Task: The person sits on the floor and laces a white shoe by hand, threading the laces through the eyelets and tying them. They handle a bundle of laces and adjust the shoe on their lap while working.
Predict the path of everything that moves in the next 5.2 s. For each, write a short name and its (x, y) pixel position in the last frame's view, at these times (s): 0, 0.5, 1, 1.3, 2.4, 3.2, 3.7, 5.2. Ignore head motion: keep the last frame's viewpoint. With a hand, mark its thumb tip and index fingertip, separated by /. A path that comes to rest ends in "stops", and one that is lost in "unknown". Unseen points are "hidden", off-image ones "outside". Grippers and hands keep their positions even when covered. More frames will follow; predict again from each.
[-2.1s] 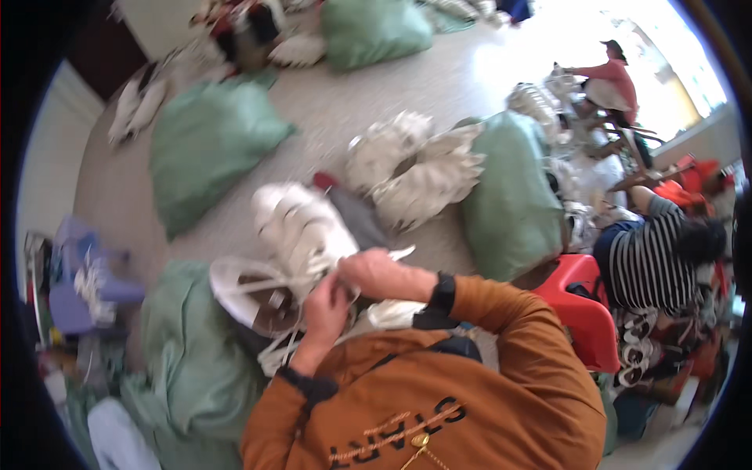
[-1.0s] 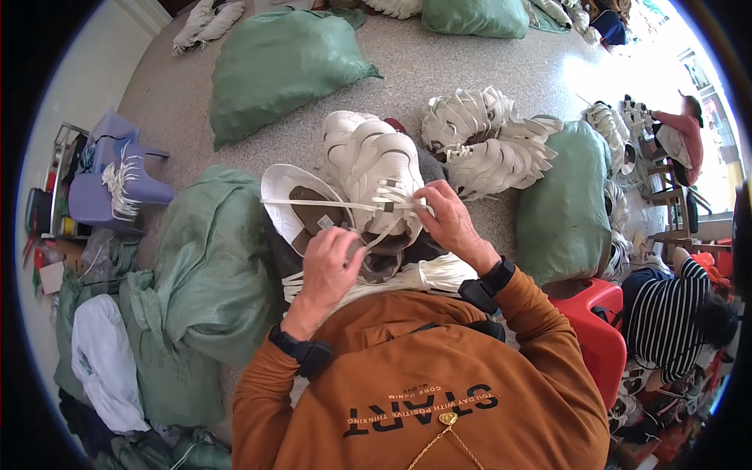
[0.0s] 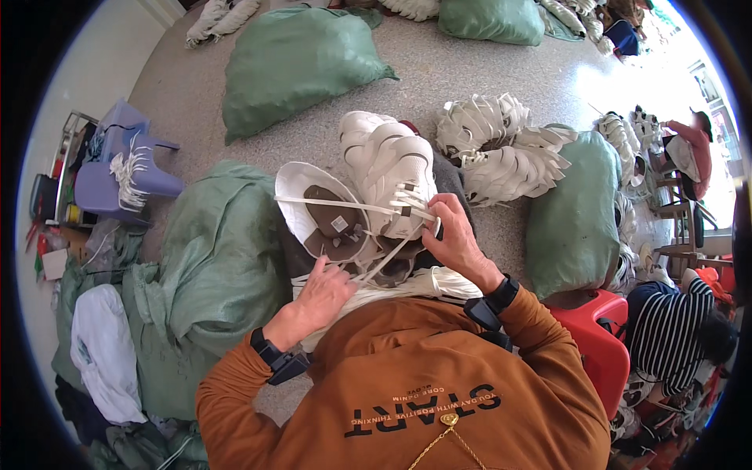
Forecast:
flat white shoelace: (405, 209) (410, 206) (391, 214) (403, 200) (413, 203) (414, 197) (422, 212) (412, 214)
left hand: (344, 294)/(347, 290) (380, 226)/(382, 208) (378, 234)/(385, 218) (328, 236)/(333, 227) (386, 206)/(385, 206) (387, 216)/(386, 208) (390, 220)/(385, 217) (322, 239)/(328, 231)
right hand: (429, 230)/(432, 214) (432, 231)/(435, 212) (396, 217)/(391, 207) (444, 180)/(437, 186) (451, 216)/(444, 210) (400, 215)/(400, 219) (533, 263)/(538, 264) (553, 212)/(543, 232)

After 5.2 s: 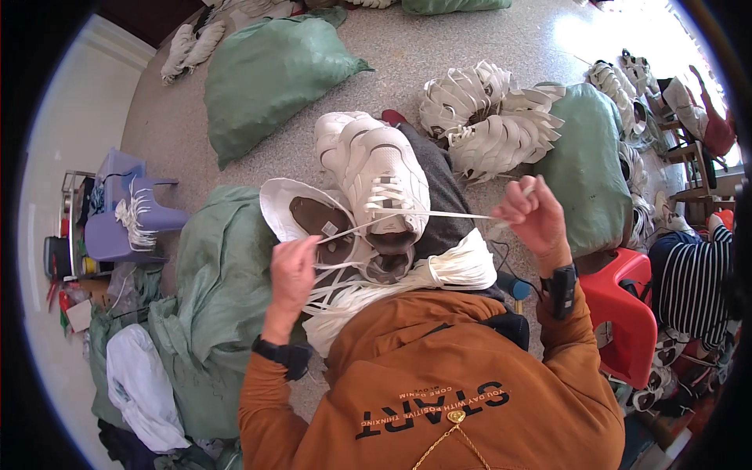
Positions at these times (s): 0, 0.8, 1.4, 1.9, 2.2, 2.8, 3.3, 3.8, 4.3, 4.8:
flat white shoelace: (391, 209) (391, 208) (391, 207) (390, 205) (386, 206) (383, 207) (388, 207) (388, 209) (385, 195) (401, 206)
left hand: (313, 249)/(318, 240) (344, 231)/(347, 232) (369, 220)/(360, 221) (413, 232)/(410, 217) (404, 222)/(408, 221) (368, 257)/(370, 256) (382, 235)/(389, 238) (364, 269)/(357, 258) (370, 222)/(366, 213) (370, 223)/(364, 220)
right hand: (543, 179)/(534, 203) (446, 223)/(441, 226) (434, 214)/(433, 212) (423, 222)/(426, 219) (420, 222)/(426, 218) (421, 211)/(420, 201) (422, 230)/(435, 225) (416, 231)/(421, 214) (383, 222)/(385, 218) (481, 241)/(489, 242)

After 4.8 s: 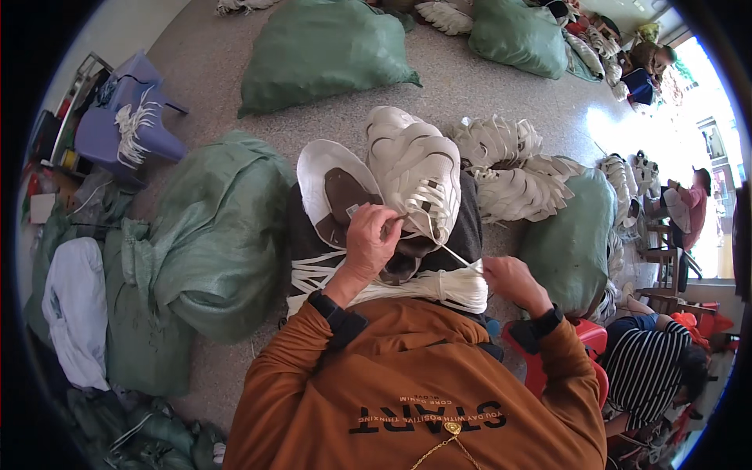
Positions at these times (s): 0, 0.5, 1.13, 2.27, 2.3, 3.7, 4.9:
stack of white shoe uppers: (415, 159) (416, 157) (419, 160) (416, 162) (417, 161) (400, 156) (394, 168)
flat white shoelace: (428, 215) (422, 213) (421, 214) (416, 211) (416, 210) (366, 227) hidden
left hand: (398, 220)/(394, 214) (400, 223)/(398, 220) (396, 210)/(398, 209) (386, 203)/(387, 200) (385, 202)/(386, 200) (369, 249)/(366, 240) (370, 206)/(366, 162)
right hand: (483, 271)/(489, 274) (440, 251)/(449, 232) (436, 247)/(449, 229) (459, 258)/(462, 253) (458, 249)/(460, 242) (393, 138)/(379, 155) (417, 139)/(417, 135)

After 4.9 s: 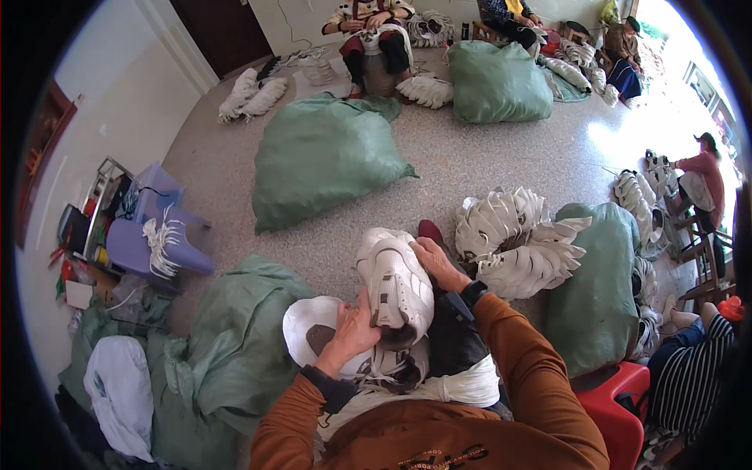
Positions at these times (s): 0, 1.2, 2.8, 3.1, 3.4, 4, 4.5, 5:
stack of white shoe uppers: (395, 282) (438, 341) (395, 329) (401, 326) (404, 327) (411, 321) (392, 328) (393, 314)
left hand: (376, 325)/(364, 286) (373, 358)/(378, 328) (375, 298)/(374, 285) (386, 306)/(377, 291) (385, 316)/(372, 298) (412, 281)/(400, 268) (383, 336)/(367, 297) (367, 335)/(373, 291)
right hand: (411, 249)/(412, 242) (465, 308)/(460, 289) (437, 318)/(442, 290) (441, 329)/(443, 304) (457, 316)/(453, 302) (472, 283)/(466, 274) (428, 323)/(439, 290) (422, 278)/(429, 260)

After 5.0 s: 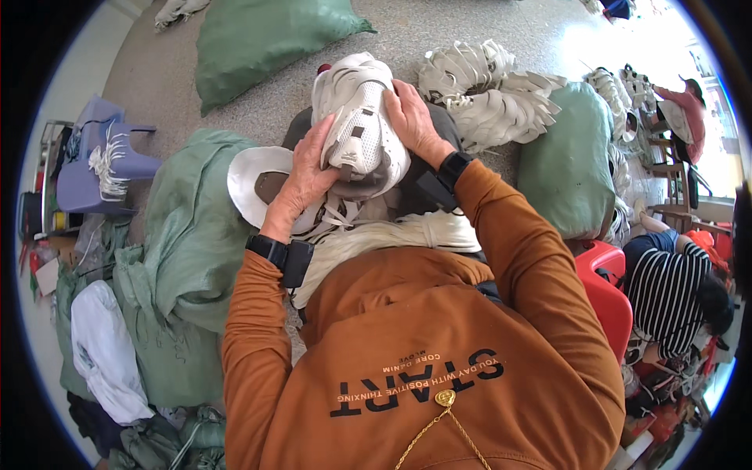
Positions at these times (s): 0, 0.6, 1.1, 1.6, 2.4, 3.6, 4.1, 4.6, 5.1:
stack of white shoe uppers: (360, 120) (361, 128) (358, 144) (350, 151) stops
bundle of white shoelaces: (385, 235) (383, 237) (381, 236) (402, 229) (457, 198) (286, 113) (330, 198) (369, 273) (369, 273)
left hand: (329, 169)/(332, 114) (361, 203)/(351, 146) (364, 220)/(350, 157) (433, 237)/(436, 230) (475, 245)/(484, 213) (203, 324)/(228, 249) (178, 334)/(175, 320) (295, 305)/(294, 291) (347, 231)/(345, 225)
right hand: (387, 99)/(394, 84) (421, 244)/(408, 214) (446, 234)/(442, 219) (451, 236)/(436, 212) (552, 149)/(531, 84) unknown

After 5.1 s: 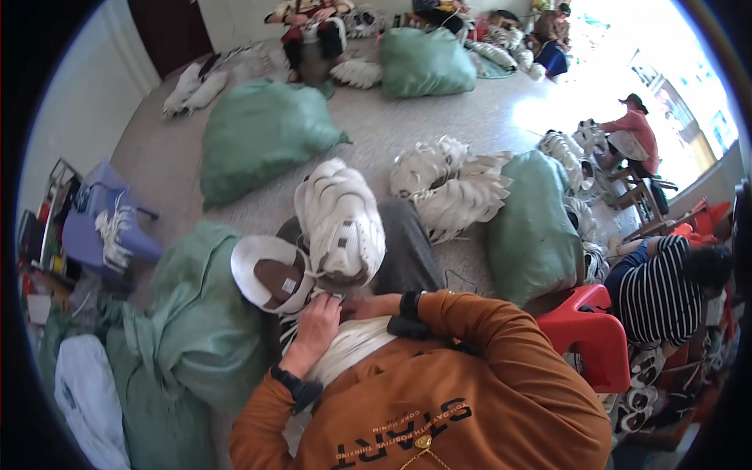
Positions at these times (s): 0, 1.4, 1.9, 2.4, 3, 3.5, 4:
stack of white shoe uppers: (340, 221) (347, 191) (348, 208) (342, 214) stops
loose white shoelace strands: hidden (371, 275) (426, 247) (464, 227) (356, 287) (316, 321) (204, 272)
left hand: (338, 311)/(336, 306) (332, 203)/(314, 222) (321, 211)/(300, 226) (270, 268)/(265, 273) (295, 325)/(294, 323) (296, 341)/(299, 351) unknown
right hand: (342, 323)/(333, 317) (368, 209)/(376, 234) unknown

